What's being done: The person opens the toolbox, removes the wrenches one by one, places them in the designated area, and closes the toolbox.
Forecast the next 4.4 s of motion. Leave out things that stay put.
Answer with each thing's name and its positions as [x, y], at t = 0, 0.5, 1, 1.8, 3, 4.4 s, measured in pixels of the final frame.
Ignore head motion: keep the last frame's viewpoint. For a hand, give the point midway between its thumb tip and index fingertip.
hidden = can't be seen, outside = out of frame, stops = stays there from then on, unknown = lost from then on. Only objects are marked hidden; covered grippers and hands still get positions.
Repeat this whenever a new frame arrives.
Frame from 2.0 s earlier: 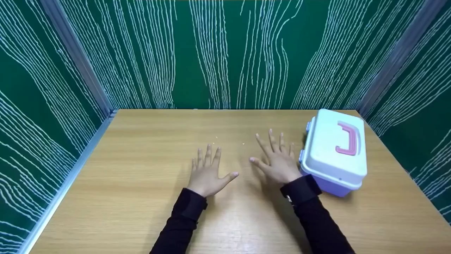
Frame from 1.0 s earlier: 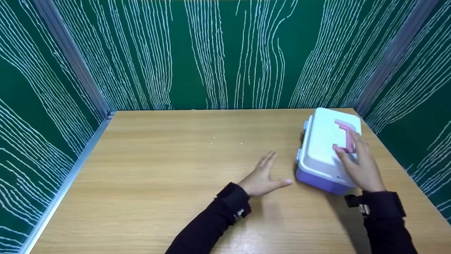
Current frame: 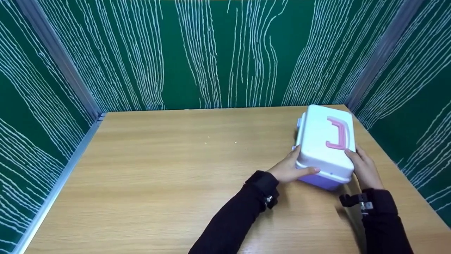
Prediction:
white and purple toolbox: [325, 147] [321, 147] [304, 147] [269, 148] [237, 156] [230, 161]
left hand: [321, 152] [315, 153] [296, 154] [260, 149] [225, 160] [251, 165]
right hand: [359, 143] [356, 142] [337, 141] [300, 142] [268, 152] [271, 148]

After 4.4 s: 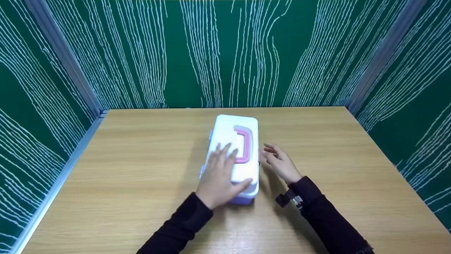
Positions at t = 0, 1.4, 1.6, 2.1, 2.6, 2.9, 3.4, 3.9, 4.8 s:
right hand: [273, 147] [265, 153] [267, 153] [271, 150] [276, 148] [275, 152] [271, 159] [266, 160] [267, 154]

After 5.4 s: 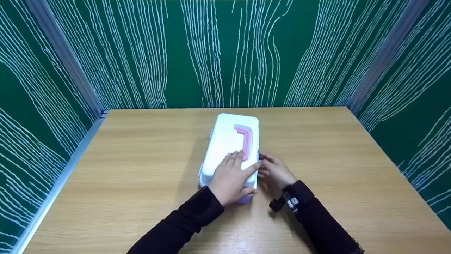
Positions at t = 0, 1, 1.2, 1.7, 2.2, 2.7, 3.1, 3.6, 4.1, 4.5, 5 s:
white and purple toolbox: [231, 158] [226, 155] [225, 155] [224, 154] [215, 155] [211, 156] [208, 158] [206, 159] stops
left hand: [267, 175] [253, 159] [245, 154] [209, 136] [183, 140] [163, 148] [162, 159] [161, 172] [162, 178] [161, 174] [155, 134]

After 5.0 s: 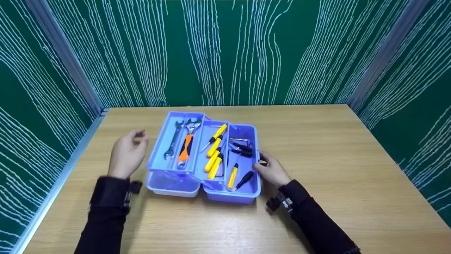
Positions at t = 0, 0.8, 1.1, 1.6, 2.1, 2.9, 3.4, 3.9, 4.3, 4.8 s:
silver open-ended wrench: [174, 139] [174, 139] [175, 137] [175, 137] [172, 135] [168, 120] [214, 136] [244, 154] [246, 156] [254, 151]
left hand: [156, 132] [186, 129] [184, 137] [183, 138] [183, 136] [183, 120] [224, 136] [253, 156] stops
right hand: [264, 156] [263, 157] [263, 157] [263, 157] [263, 157] [269, 150] [264, 144] [251, 156] [252, 160] [262, 150]

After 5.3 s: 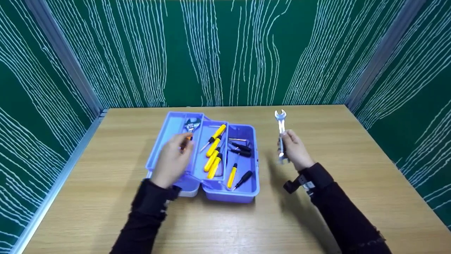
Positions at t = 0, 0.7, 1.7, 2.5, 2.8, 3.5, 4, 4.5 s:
silver open-ended wrench: [282, 136] [290, 144] [285, 155] [279, 157] stops
left hand: [203, 137] [165, 137] [167, 145] stops
right hand: [289, 135] [296, 140] [291, 151] [289, 160] [288, 163] [273, 143] [263, 151] [262, 154]

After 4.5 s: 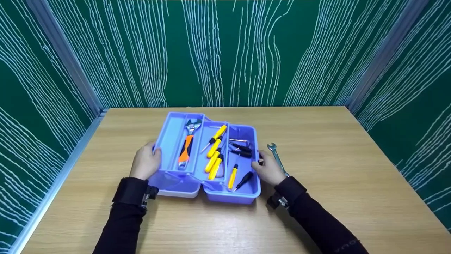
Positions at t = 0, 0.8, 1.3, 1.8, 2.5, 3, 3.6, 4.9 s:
orange-handled adjustable wrench: [188, 144] [188, 144] [188, 143] [188, 143] [183, 136] [181, 134] [197, 127] [247, 152]
left hand: [167, 143] [206, 128] [202, 144] [200, 143] [199, 135] [199, 131] [210, 122] [255, 155]
right hand: [263, 155] [263, 156] [263, 156] [263, 157] [263, 156] [264, 156] [274, 138] [253, 149]

